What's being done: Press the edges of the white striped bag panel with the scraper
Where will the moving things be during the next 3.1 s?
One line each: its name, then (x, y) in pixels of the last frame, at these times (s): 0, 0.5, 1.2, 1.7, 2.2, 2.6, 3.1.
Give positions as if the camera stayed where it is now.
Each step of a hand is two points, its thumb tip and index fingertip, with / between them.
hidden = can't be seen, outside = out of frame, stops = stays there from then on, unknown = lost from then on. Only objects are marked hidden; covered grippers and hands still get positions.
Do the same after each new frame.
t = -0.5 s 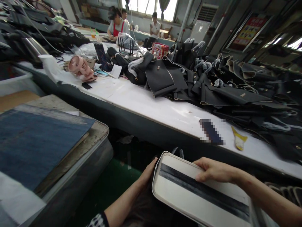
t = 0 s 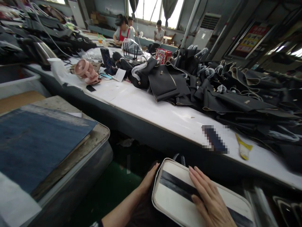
white panel with dark stripe: (201, 199) (202, 199) (206, 204) (208, 205) (211, 205) (210, 204) (208, 200)
black handbag with wrapped handles: (157, 204) (155, 199) (154, 198) (156, 197) (160, 193) (163, 186) (198, 166)
right hand: (191, 195)/(184, 175) (168, 195)/(167, 171) (166, 194)/(166, 170) (167, 195)/(161, 177) (167, 195)/(165, 173) (166, 197)/(167, 171) (165, 195)/(168, 169)

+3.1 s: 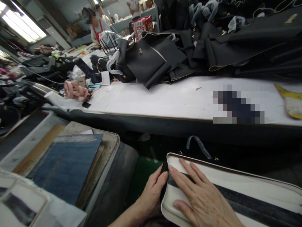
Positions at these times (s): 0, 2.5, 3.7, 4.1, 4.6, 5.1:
white panel with dark stripe: (234, 203) (222, 194) (215, 190) (213, 189) (211, 190) (216, 195)
black handbag with wrapped handles: (208, 161) (214, 166) (211, 164) stops
left hand: (168, 171)/(171, 161) outside outside outside outside outside
right hand: (175, 199)/(169, 170) outside outside outside outside outside

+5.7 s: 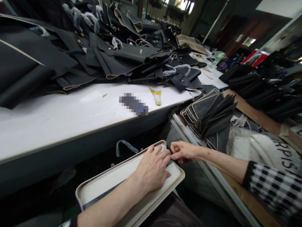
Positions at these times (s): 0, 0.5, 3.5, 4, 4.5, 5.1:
white panel with dark stripe: (130, 188) (136, 183) hidden (156, 169) (150, 172) (141, 181)
black handbag with wrapped handles: (120, 162) (124, 159) (126, 168) (139, 151) (143, 155) (129, 157)
left hand: (172, 173)/(171, 159) (134, 187)/(142, 173) unknown
right hand: (170, 158)/(174, 153) (171, 158)/(175, 154) (130, 152)/(133, 153) (147, 143)/(149, 144) (153, 151)/(154, 152) (125, 142)/(134, 155)

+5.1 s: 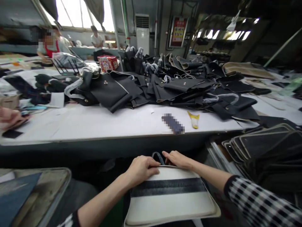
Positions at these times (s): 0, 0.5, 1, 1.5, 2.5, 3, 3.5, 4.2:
white panel with dark stripe: (170, 192) (168, 191) (166, 193) (162, 191) (151, 193) (149, 192) (164, 192) (167, 189)
black handbag with wrapped handles: (163, 165) (158, 167) (158, 169) (150, 167) (130, 195) (127, 194) (153, 167) (161, 166)
left hand: (158, 172)/(161, 168) (157, 172)/(157, 166) (156, 169)/(158, 169) (142, 171)/(145, 167) (132, 171)/(135, 170) unknown
right hand: (162, 152)/(165, 166) (160, 155)/(166, 169) (158, 162)/(164, 171) (153, 162)/(155, 170) (136, 165)/(142, 175) (132, 167)/(136, 178) (139, 169)/(135, 167) (184, 166)/(177, 166)

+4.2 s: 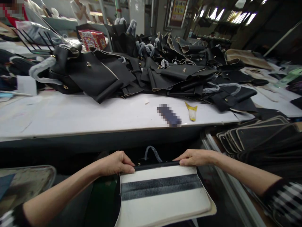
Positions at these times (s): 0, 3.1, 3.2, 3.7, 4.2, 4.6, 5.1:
white panel with dark stripe: (163, 190) (154, 190) (159, 194) (181, 187) (182, 188) (162, 194) (167, 192)
black handbag with wrapped handles: (156, 164) (156, 168) (160, 172) (179, 170) (179, 170) (160, 170) (162, 222)
left hand: (135, 171)/(134, 175) (194, 207)/(191, 211) (194, 206)/(191, 211) (193, 205)/(185, 211) (193, 206)/(186, 210) (186, 215)/(188, 216) (153, 224)/outside
right hand: (181, 164)/(174, 163) (200, 201)/(194, 197) (205, 212)/(200, 204) outside/(210, 218) outside/(204, 211) outside/(201, 219) outside/(183, 223)

